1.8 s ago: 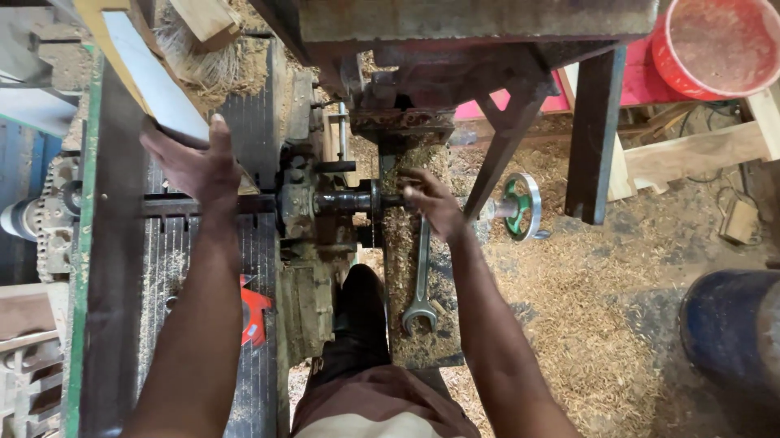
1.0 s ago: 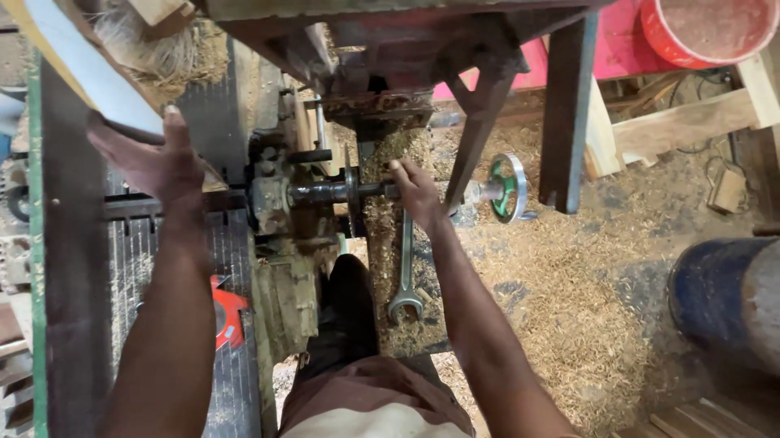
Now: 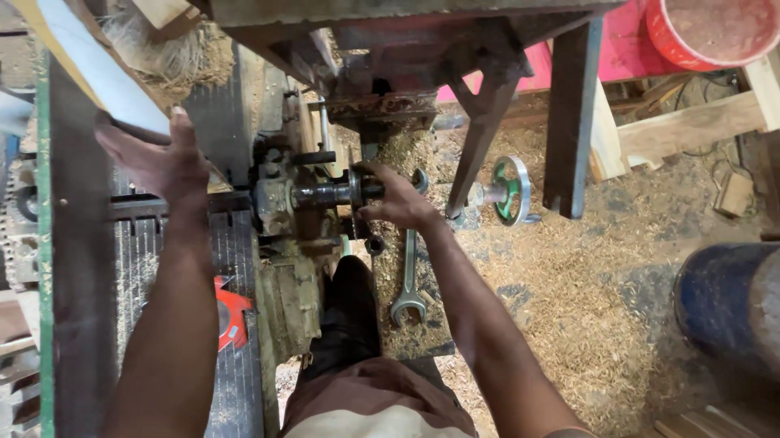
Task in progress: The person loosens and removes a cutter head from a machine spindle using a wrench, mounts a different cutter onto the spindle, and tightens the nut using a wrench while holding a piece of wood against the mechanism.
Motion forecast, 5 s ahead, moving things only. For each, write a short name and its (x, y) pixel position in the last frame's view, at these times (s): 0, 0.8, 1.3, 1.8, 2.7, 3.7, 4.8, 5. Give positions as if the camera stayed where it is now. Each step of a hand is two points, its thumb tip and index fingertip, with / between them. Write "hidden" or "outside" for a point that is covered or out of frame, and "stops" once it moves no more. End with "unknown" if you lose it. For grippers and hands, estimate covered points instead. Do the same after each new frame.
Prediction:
tapered wooden board with white face: (104, 73) (161, 122) (174, 131) (157, 126) (139, 97) (148, 108) (153, 109) (154, 109)
steel hex nut: (375, 245) (375, 245) (375, 245) (375, 245) (408, 206) (400, 192) stops
round steel flange disc: (357, 191) (310, 319) (230, 404) stops
left hand: (179, 119)/(102, 109) (190, 122)/(119, 116) (194, 120)/(125, 116) (192, 126)/(111, 114) stops
right hand: (355, 218)/(353, 165) (293, 356)/(288, 295) outside (366, 282)/(373, 265) (409, 199)/(403, 200) (400, 193)/(393, 178) stops

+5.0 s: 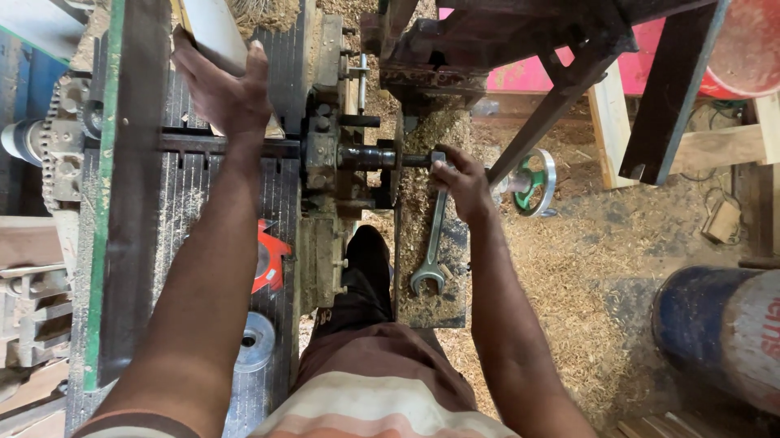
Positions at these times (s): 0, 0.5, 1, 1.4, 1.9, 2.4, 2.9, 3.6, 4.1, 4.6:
tapered wooden board with white face: (214, 30) (215, 33) (216, 36) (217, 36) (209, 28) (202, 18) (201, 17) (199, 15) (195, 2) (195, 13)
steel hex nut: (438, 161) (435, 160) (434, 163) (432, 162) (427, 162) (424, 164) (420, 167) (419, 158) stops
right hand: (441, 162)/(440, 146) (441, 160)/(434, 142) (442, 151)/(431, 159) (441, 147)/(433, 143) (434, 148)/(430, 138) (437, 147)/(432, 142) (427, 148)/(420, 143) (421, 147)/(419, 136) (420, 149)/(410, 147) (425, 137)/(422, 126)

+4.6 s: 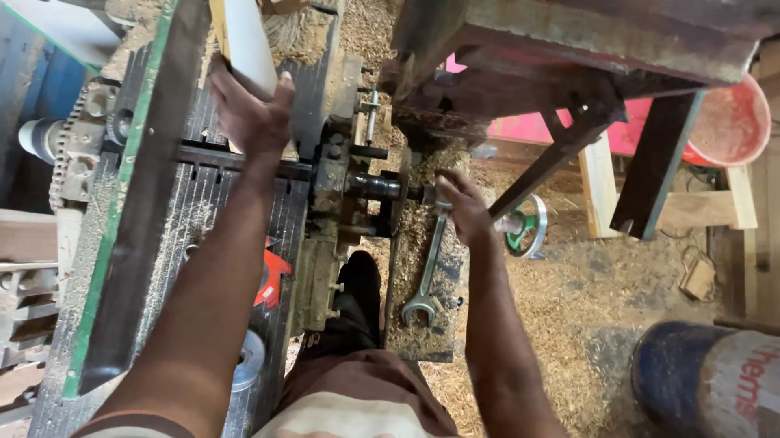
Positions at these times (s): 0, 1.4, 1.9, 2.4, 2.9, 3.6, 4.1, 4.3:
tapered wooden board with white face: (246, 46) (224, 47) outside outside stops
left hand: (279, 85)/(212, 55) (267, 78)/(188, 56) (301, 407)/(217, 379) outside unknown
right hand: (440, 175)/(437, 165) (430, 270)/(447, 238) (431, 352)/(422, 334) outside outside outside outside outside

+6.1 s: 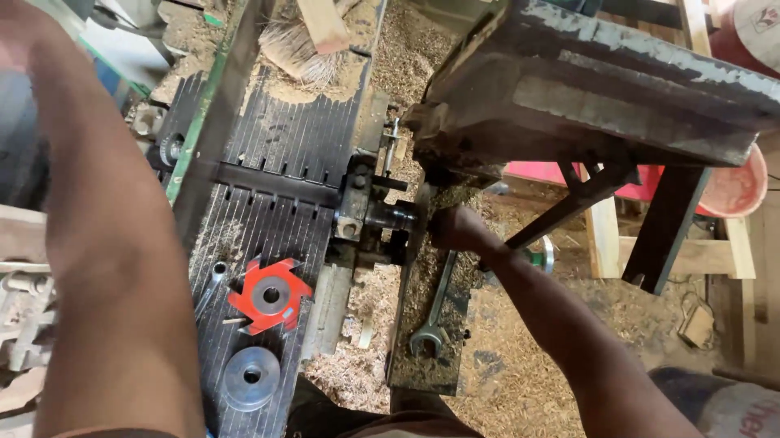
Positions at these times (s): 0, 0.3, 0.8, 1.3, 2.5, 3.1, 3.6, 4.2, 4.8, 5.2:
large double open-ended wrench: (441, 290) (441, 290) (441, 290) (441, 290) (441, 290) (441, 290) (441, 290) (441, 290) (454, 308) (474, 319)
left hand: outside outside (188, 435)/(211, 437) outside (336, 426)/(324, 424) (299, 310)/(285, 292) (397, 223)/(398, 221) (395, 219)/(396, 219) (395, 234)/(397, 225) (389, 234)/(390, 232)
right hand: (442, 231)/(449, 234) (435, 226)/(433, 229) (424, 227)/(426, 227) (416, 232)/(422, 216) (410, 242)/(430, 228) (415, 229)/(425, 213) (412, 245)/(420, 232) (436, 246)/(457, 221) (445, 302)/(455, 290) (459, 317)/(464, 293)

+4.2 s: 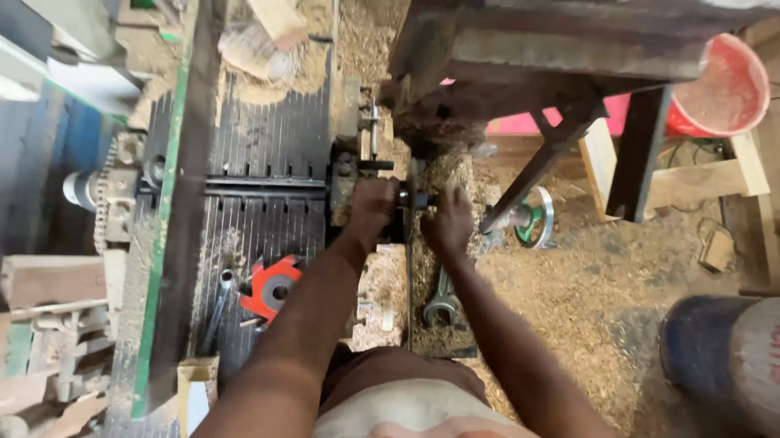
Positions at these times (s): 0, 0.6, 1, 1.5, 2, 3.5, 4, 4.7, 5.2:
tapered wooden board with white face: (196, 399) (196, 399) (196, 399) (196, 399) (196, 399) (196, 399) (198, 421) outside (68, 314)
large double open-ended wrench: (442, 274) (453, 269) (469, 274) (503, 274) (474, 243) (440, 251) (438, 230) (430, 249) (451, 252)
left hand: (387, 195)/(388, 195) (388, 209)/(389, 201) (383, 210)/(384, 208) (390, 209)/(390, 206) (386, 211)/(389, 202) (391, 201)/(392, 195) (255, 195)/(237, 173) outside (230, 320)/(133, 286)
right hand: (429, 214)/(443, 186) (447, 265)/(455, 253) (459, 276)/(462, 253) (479, 283)/(486, 269) (465, 227)/(467, 226) (474, 257)/(448, 242) (490, 191)/(479, 202) (499, 196)/(467, 224) (479, 214)/(463, 227)

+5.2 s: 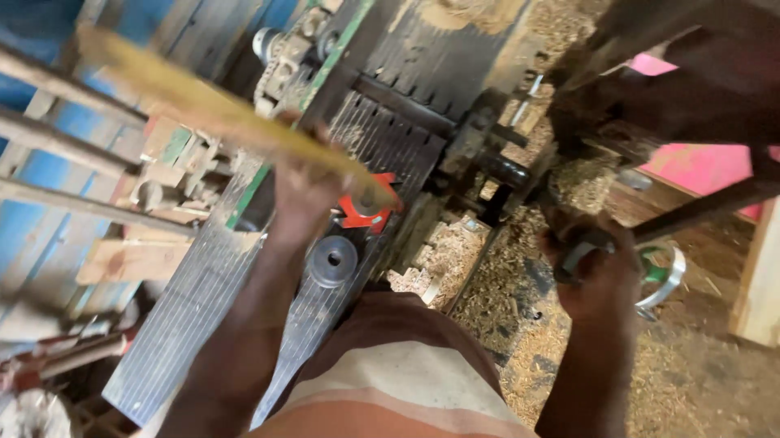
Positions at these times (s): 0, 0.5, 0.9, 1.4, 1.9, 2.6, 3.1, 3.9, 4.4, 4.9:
tapered wooden board with white face: (244, 125) (391, 45) (376, 62) (351, 105) (345, 115) (356, 83) (367, 91) (349, 106) (358, 87) (366, 83)
large double open-ended wrench: (563, 229) (534, 258) (523, 260) (509, 263) (511, 260) (615, 146) (570, 212) (515, 253) (616, 139) (543, 240)
left hand: (346, 181)/(298, 118) (449, 92)/(411, 49) (438, 105)/(387, 59) (419, 128)/(383, 97) (415, 121)/(378, 87) (416, 114)/(377, 78) (421, 117)/(385, 83) (420, 112)/(379, 76) (418, 112)/(381, 84) (420, 112)/(366, 67)
right hand: (609, 218)/(584, 223) (528, 275)/(523, 258) (516, 291)/(527, 259) (508, 284)/(492, 284) (489, 290)/(499, 279) (665, 138)/(625, 134) (621, 202)/(577, 225) (486, 292)/(476, 290) (713, 75)/(623, 97) (522, 289)/(531, 286)

